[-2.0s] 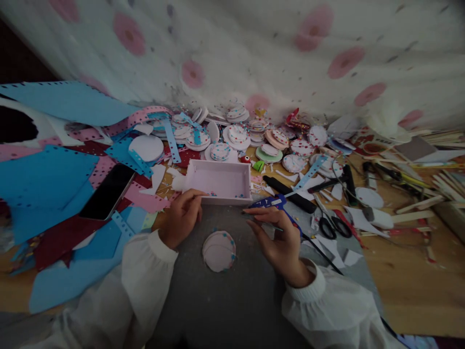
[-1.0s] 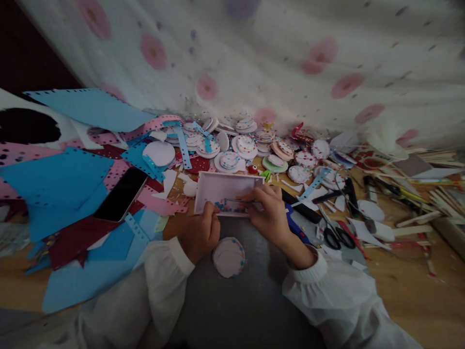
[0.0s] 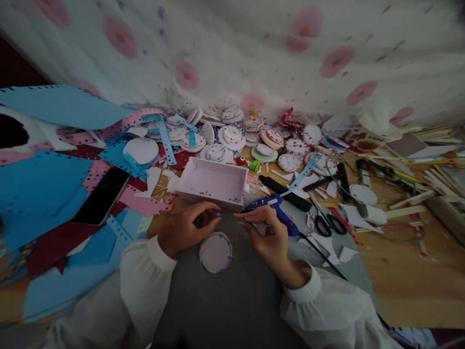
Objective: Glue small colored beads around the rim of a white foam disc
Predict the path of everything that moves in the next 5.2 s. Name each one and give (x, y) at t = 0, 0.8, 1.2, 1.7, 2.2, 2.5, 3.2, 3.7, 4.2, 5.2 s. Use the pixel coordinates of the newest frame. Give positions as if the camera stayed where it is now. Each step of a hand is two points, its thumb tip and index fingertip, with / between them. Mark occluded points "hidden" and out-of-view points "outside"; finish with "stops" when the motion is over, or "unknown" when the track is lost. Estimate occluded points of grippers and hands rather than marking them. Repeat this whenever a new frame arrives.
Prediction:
teal tweezers: (254, 222) (260, 209) (256, 216) (253, 216) (263, 213) (263, 213) (227, 220) (198, 227) (194, 239) (198, 247)
blue hot glue gun: (273, 205) (273, 205) (273, 205) (273, 205) (273, 205) (273, 205) (273, 205) (268, 204) (278, 199) (261, 207)
left hand: (217, 219)/(219, 212) (217, 213)/(219, 213) (218, 216)/(219, 217) (219, 218)/(220, 218) (215, 209)/(217, 208) (212, 205)/(216, 202) (222, 216)/(221, 232) (208, 206)/(201, 222) (210, 222)/(197, 228) (213, 230)/(198, 231)
right hand: (243, 220)/(248, 224) (249, 209)/(255, 208) (246, 218)/(253, 215) (243, 218)/(251, 216) (253, 212)/(263, 212) (255, 212)/(264, 214) (239, 235)/(231, 239) (272, 207)/(285, 207) (274, 216)/(279, 203) (262, 219)/(263, 202)

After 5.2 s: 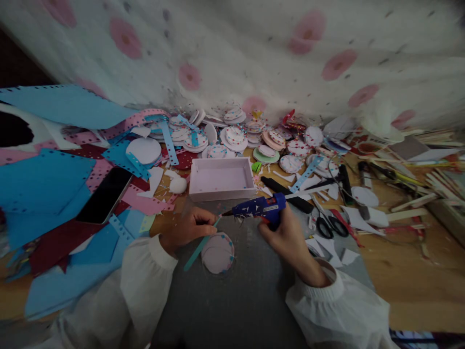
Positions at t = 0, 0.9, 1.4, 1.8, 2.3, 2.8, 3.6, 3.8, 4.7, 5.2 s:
teal tweezers: (201, 247) (207, 241) (218, 239) (237, 222) (241, 228) (240, 231) (242, 233) (242, 230) (252, 222) (262, 221)
left hand: (215, 230)/(200, 231) (217, 221)/(209, 230) (225, 220)/(216, 230) (220, 212)/(215, 230) (209, 239)/(209, 240) (213, 241)/(209, 241) (212, 241)/(209, 241) (214, 242)/(210, 241) (219, 215)/(221, 211) (221, 213)/(222, 216)
right hand: (264, 220)/(265, 203) (260, 212)/(260, 207) (227, 241)/(219, 238) (240, 228)/(232, 225) (235, 232)/(236, 231) (235, 235)/(235, 232) (235, 238)/(234, 236) (236, 234)/(236, 232) (242, 222)/(240, 222) (249, 220)/(251, 218)

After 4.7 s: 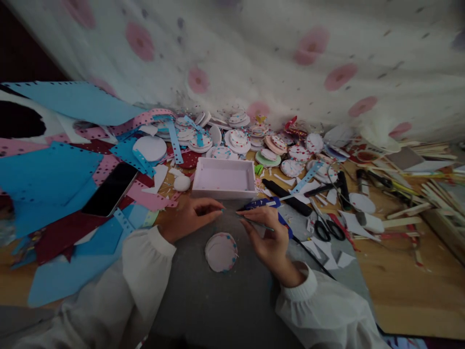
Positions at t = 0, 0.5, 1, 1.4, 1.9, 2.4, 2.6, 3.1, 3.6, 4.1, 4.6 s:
teal tweezers: (254, 220) (263, 219) (260, 220) (259, 220) (264, 227) (217, 226) (201, 226) (200, 234) (202, 239) stops
left hand: (221, 213)/(223, 210) (224, 210)/(225, 214) (223, 212)/(225, 215) (221, 215)/(226, 215) (225, 217)/(225, 221) (218, 210)/(214, 219) (211, 209)/(204, 219) (215, 218)/(205, 227) (218, 223)/(206, 231) stops
right hand: (244, 219)/(243, 219) (250, 218)/(253, 216) (248, 220)/(250, 217) (248, 222)/(252, 221) (251, 222)/(253, 224) (241, 230)/(227, 225) (274, 209)/(278, 215) (269, 219)/(277, 208) (264, 219)/(270, 212) stops

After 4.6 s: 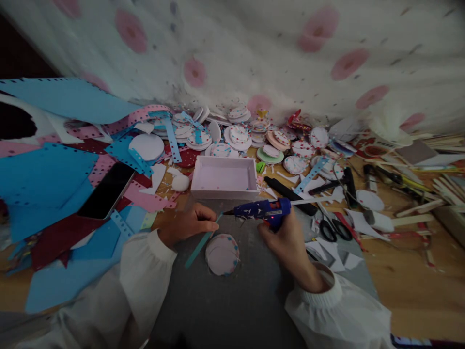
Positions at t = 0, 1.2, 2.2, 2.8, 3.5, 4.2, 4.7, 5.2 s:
teal tweezers: (201, 243) (210, 238) (251, 221) (244, 223) (245, 224) (247, 224) (253, 221) (243, 220)
left hand: (218, 227)/(203, 234) (221, 214)/(214, 226) (217, 237)/(215, 237) (220, 237)/(219, 235) (220, 237)/(219, 234) (220, 237)/(219, 234) (220, 236)/(220, 234) (205, 196)/(211, 204)
right hand: (265, 222)/(272, 213) (220, 237)/(210, 236) (246, 221)/(248, 224) (240, 224)/(241, 227) (240, 225)/(241, 228) (240, 225)/(242, 228) (244, 222)/(244, 220) (235, 214)/(235, 220)

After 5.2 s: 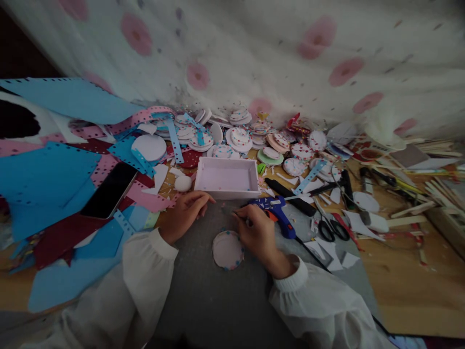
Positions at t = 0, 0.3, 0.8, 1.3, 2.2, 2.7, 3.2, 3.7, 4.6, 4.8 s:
teal tweezers: (245, 220) (247, 225) (253, 224) (254, 221) (224, 231) (206, 238) (209, 243) (209, 245) (213, 241) (216, 236)
left hand: (208, 196)/(214, 204) (214, 201)/(218, 205) (222, 213)/(223, 215) (224, 216)/(224, 218) (219, 206)/(219, 221) (218, 213)/(211, 228) (223, 219)/(215, 231) (224, 221)/(218, 234) (223, 218)/(219, 232) (221, 209)/(221, 224)
right hand: (238, 214)/(238, 220) (241, 223)/(241, 231) (249, 223)/(258, 230) (250, 221)/(257, 227) (252, 224)/(244, 220) (271, 217)/(279, 213) (268, 219)/(277, 205) (267, 219)/(275, 205) (268, 210)/(278, 207) (266, 208)/(266, 201)

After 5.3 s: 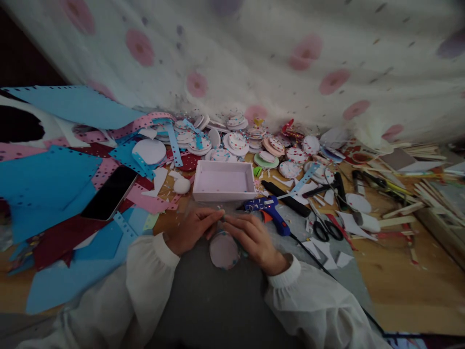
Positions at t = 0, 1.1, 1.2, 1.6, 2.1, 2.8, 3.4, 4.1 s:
teal tweezers: (220, 225) (261, 213) (261, 214) (259, 215) (254, 217) (252, 218) (253, 218) (251, 223)
white foam disc with beaded rim: (225, 251) (229, 239) stops
left hand: (225, 212)/(215, 232) (223, 249)/(228, 224) (222, 257)/(228, 224) (223, 258)/(228, 225) (222, 254)/(230, 228) (221, 258)/(229, 229) stops
right hand: (234, 232)/(220, 228) (249, 213)/(250, 214) (249, 213)/(250, 214) (248, 215)/(249, 216) (246, 218)/(247, 220) (244, 221)/(245, 222) (246, 220)/(247, 221) (245, 224)/(244, 226)

